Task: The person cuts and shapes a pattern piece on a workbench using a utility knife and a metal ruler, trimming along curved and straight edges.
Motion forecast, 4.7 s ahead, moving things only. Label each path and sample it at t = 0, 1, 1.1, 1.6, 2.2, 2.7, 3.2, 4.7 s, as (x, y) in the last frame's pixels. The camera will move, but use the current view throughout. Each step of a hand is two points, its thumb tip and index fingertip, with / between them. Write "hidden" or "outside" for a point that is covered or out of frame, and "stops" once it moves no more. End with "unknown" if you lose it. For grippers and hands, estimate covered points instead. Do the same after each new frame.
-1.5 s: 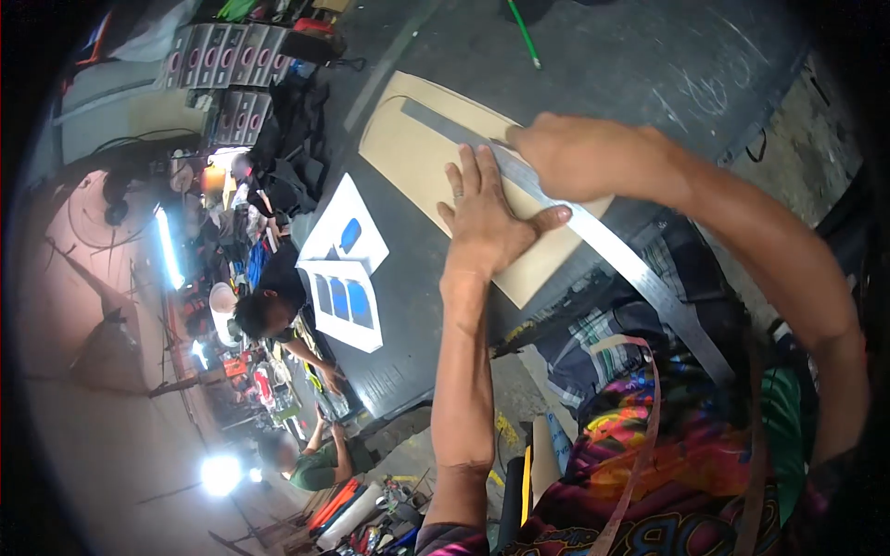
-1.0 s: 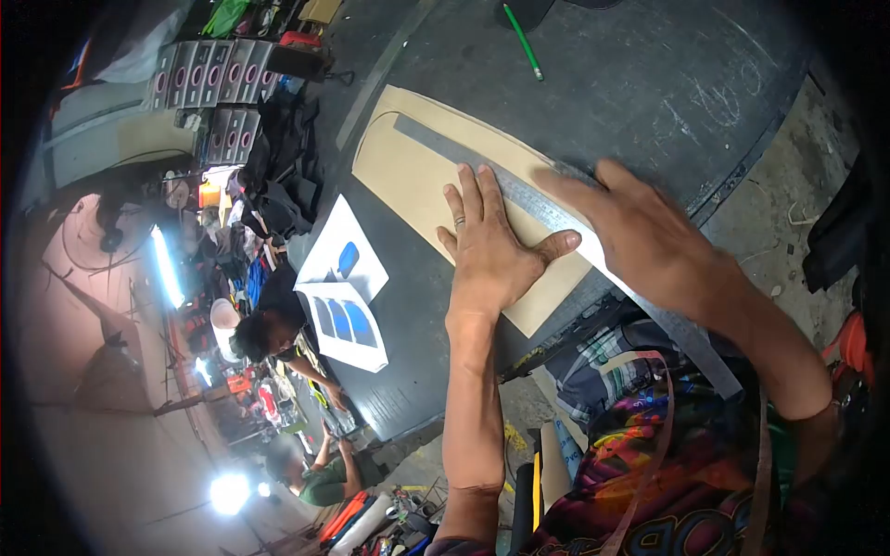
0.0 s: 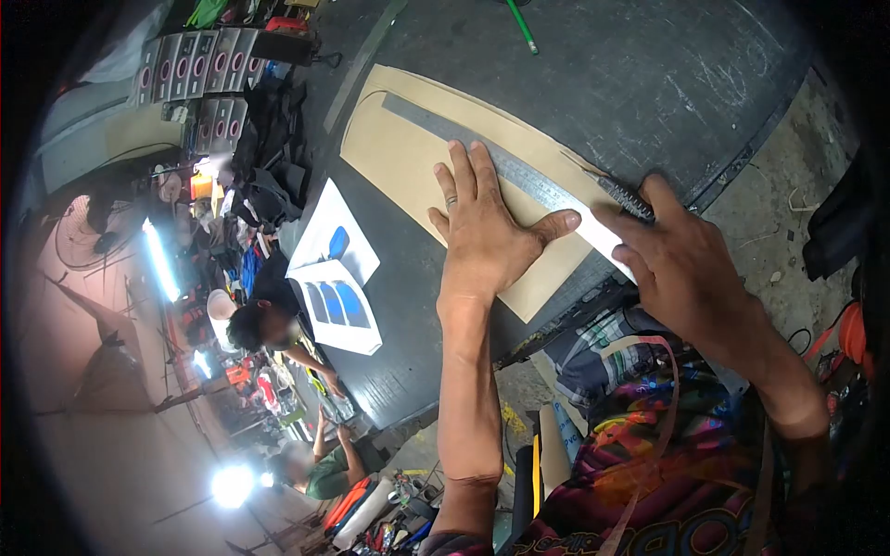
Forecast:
tan paper pattern piece: (434, 183) (434, 183) (434, 183) (434, 183) (434, 183) (434, 183) (460, 178) (479, 173)
long steel ruler: (567, 208) (555, 211) (555, 211) (555, 211) (581, 222) (561, 209) (587, 34) (638, 54)
utility knife: (624, 197) hidden hidden hidden (652, 256) (703, 307) (751, 134) hidden
long curved tan paper strip: (466, 108) (466, 108) (466, 108) (466, 108) (466, 108) (466, 108) (466, 108) outside
right hand: (627, 250)/(605, 201) (535, 177)/(521, 136) (533, 175)/(521, 138) (575, 211)/(550, 162) (673, 296)/(640, 227) (702, 331)/(696, 257) (751, 175)/(738, 99) unknown

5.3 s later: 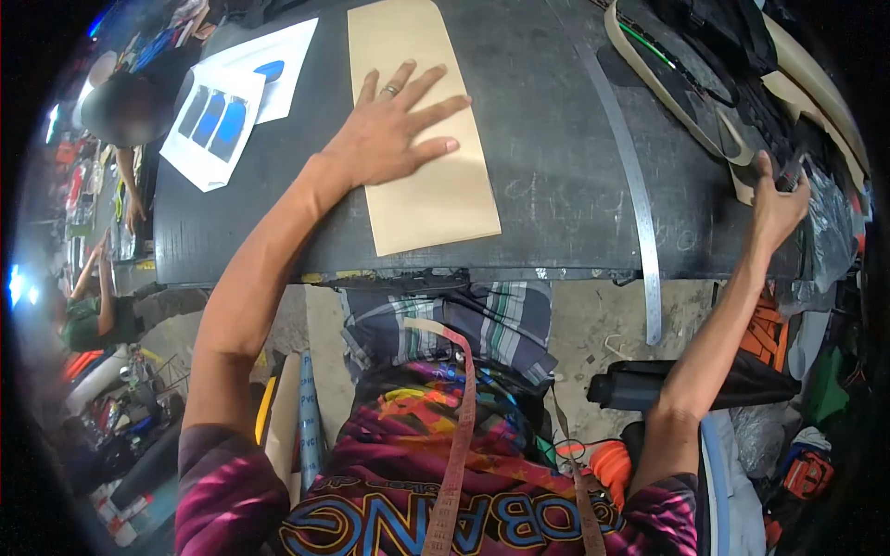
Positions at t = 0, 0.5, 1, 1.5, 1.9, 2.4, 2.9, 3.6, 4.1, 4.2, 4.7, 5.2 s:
tan paper pattern piece: (421, 128) (421, 132) (400, 158) (388, 184) (386, 193) (388, 191) (387, 124) stops
long steel ruler: (634, 174) (634, 174) (631, 173) (627, 160) (621, 160) (595, 157) (536, 135) (526, 175) stops
utility knife: (788, 174) (741, 225) (661, 279) (647, 270) (639, 266) (614, 277) (551, 296) (588, 254) (553, 195) (553, 195) (550, 194) (552, 179)
long curved tan paper strip: (674, 111) (696, 127) (714, 136) stops
left hand: (449, 144)/(462, 100) (451, 181)/(482, 116) (464, 171)/(447, 104) (466, 159)/(427, 112) (498, 232)/(496, 159) (495, 264)/(515, 191) (512, 134)/(495, 82) (521, 168)/(508, 68) (519, 171)/(508, 69) unknown
right hand: (763, 150)/(800, 168) (742, 214)/(744, 205) (637, 284)/(665, 274) (632, 281)/(653, 271) (622, 277)/(643, 257) (588, 281)/(613, 249) (529, 305)/(559, 268) (580, 268)/(580, 255) (559, 219)/(569, 181) (559, 223)/(570, 181) (555, 228)/(570, 179) (549, 231)/(566, 180)

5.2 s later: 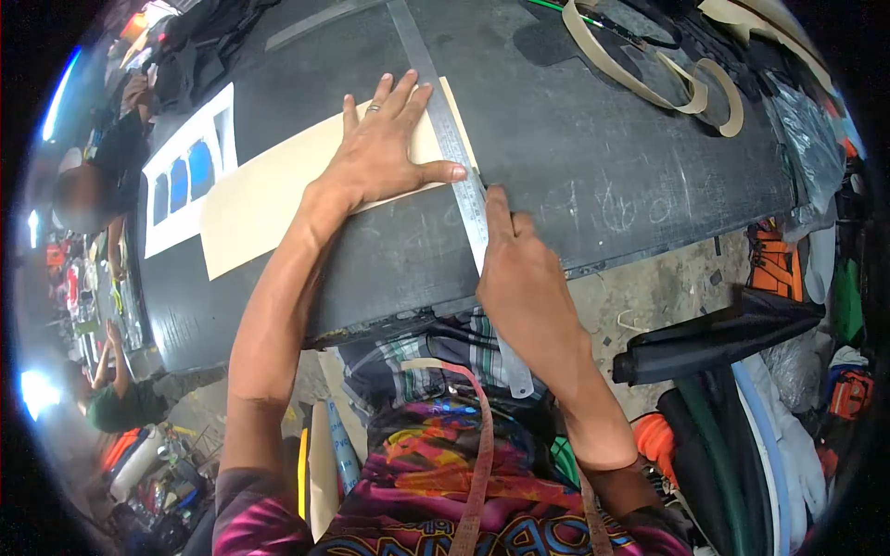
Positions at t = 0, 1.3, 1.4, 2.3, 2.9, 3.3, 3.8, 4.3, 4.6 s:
long steel ruler: (467, 189) (467, 189) (467, 189) (467, 189) (467, 189) (467, 189) (467, 189) (506, 108) (518, 55)
utility knife: (485, 195) (480, 111) (467, 102) (469, 145) (499, 182) (534, 133) (482, 106) (621, 145) (552, 139)
thin tan paper sliver: hidden hidden hidden (448, 95) (448, 95) (519, 105) (578, 57) stops
right hand: (497, 250)/(502, 191) (490, 133)/(496, 103) (479, 114)/(485, 89) (481, 171)/(479, 135) (511, 210)/(512, 165) (531, 153)/(529, 127) (459, 145)/(486, 87) (608, 161)/(630, 129) (537, 142)/(563, 110)

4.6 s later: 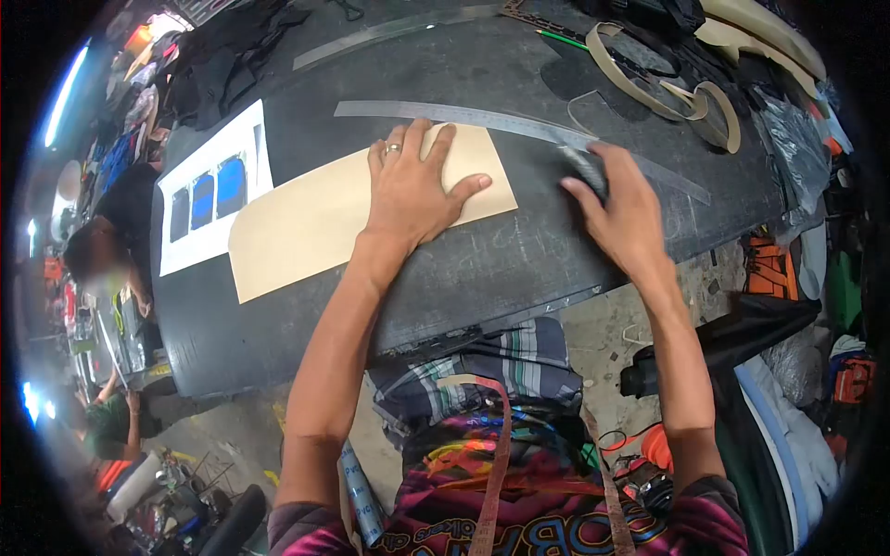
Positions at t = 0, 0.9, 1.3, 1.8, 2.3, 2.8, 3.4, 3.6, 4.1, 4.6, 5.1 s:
utility knife: (587, 170) (565, 175) (559, 190) (549, 193) (505, 152) (499, 154) (492, 153) stops
left hand: (485, 182)/(448, 130) (506, 239)/(492, 185) stops
right hand: (576, 173)/(596, 144) (559, 175)/(560, 187) (555, 186)/(539, 188) (545, 200)/(532, 188) (522, 157)/(521, 144) (517, 158)/(516, 146) (511, 158)/(501, 141) (510, 156)/(502, 142) (514, 154)/(506, 144) (515, 155)/(499, 141) (521, 155)/(491, 140)

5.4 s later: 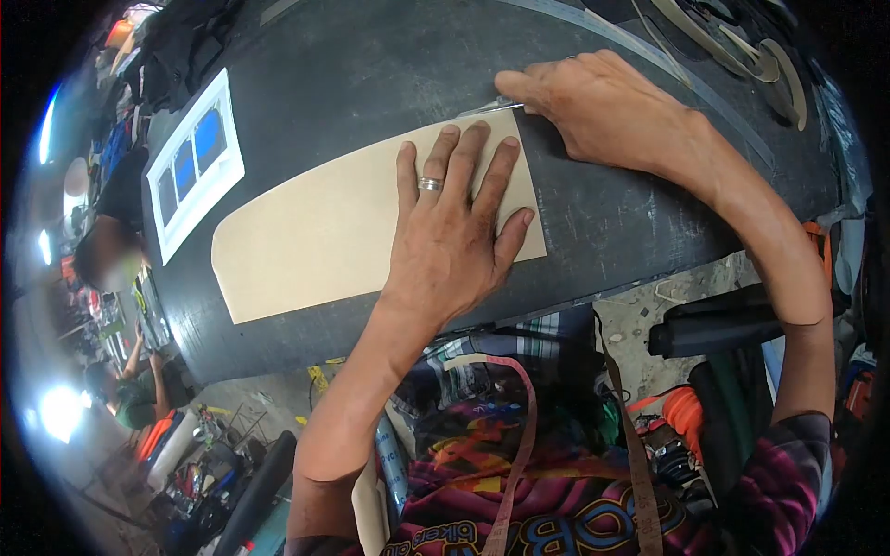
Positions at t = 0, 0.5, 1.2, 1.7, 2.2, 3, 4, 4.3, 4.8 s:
utility knife: (506, 103) (512, 103) (526, 110) (530, 110) (540, 117) (547, 136) (545, 180) stops
right hand: (555, 104)/(506, 79) (557, 105)/(518, 83) (569, 121)/(546, 99) (572, 120)/(546, 99) (579, 131)/(555, 104) (578, 166)/(570, 138) (569, 195)/(572, 177) (563, 206)/(570, 182) (556, 219)/(570, 197)

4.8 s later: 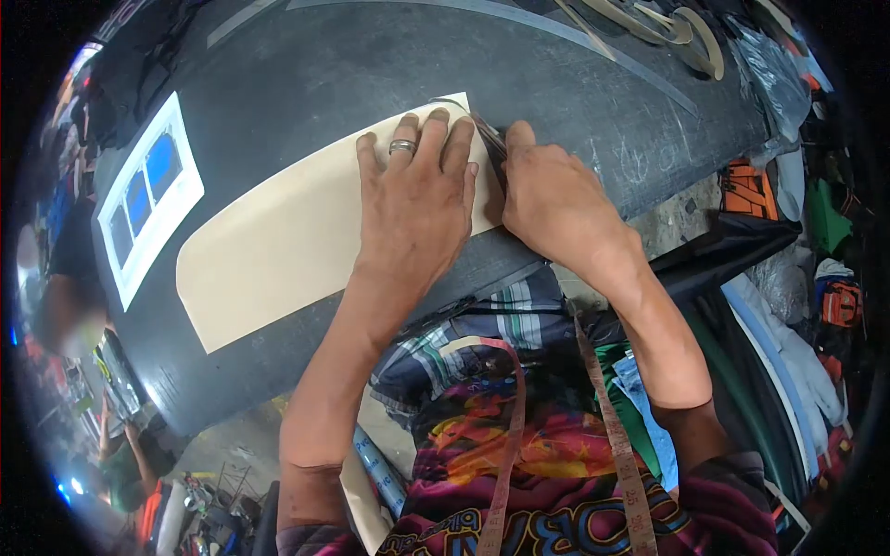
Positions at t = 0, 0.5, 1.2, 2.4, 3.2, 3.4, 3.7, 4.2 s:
tan paper pattern piece: (341, 222) (341, 222) (341, 222) (335, 141) (335, 126) (331, 119) stops
utility knife: (495, 150) (494, 152) (553, 159) (557, 126) (519, 37) (557, 32) (557, 44) (566, 67)
left hand: (471, 169)/(464, 125) (467, 168)/(462, 125) (454, 176)/(418, 124) (374, 236)/(377, 190) (345, 172)/(348, 132) (327, 136)/(327, 97) (316, 104)/(310, 73) (309, 95)/(299, 61)
right hand: (516, 184)/(524, 163) (512, 180)/(522, 168) (548, 184)/(568, 176) (536, 171)/(567, 145) (496, 60)/(538, 39) (552, 44)/(579, 38) (557, 56)/(578, 43) (484, 98)/(494, 76)

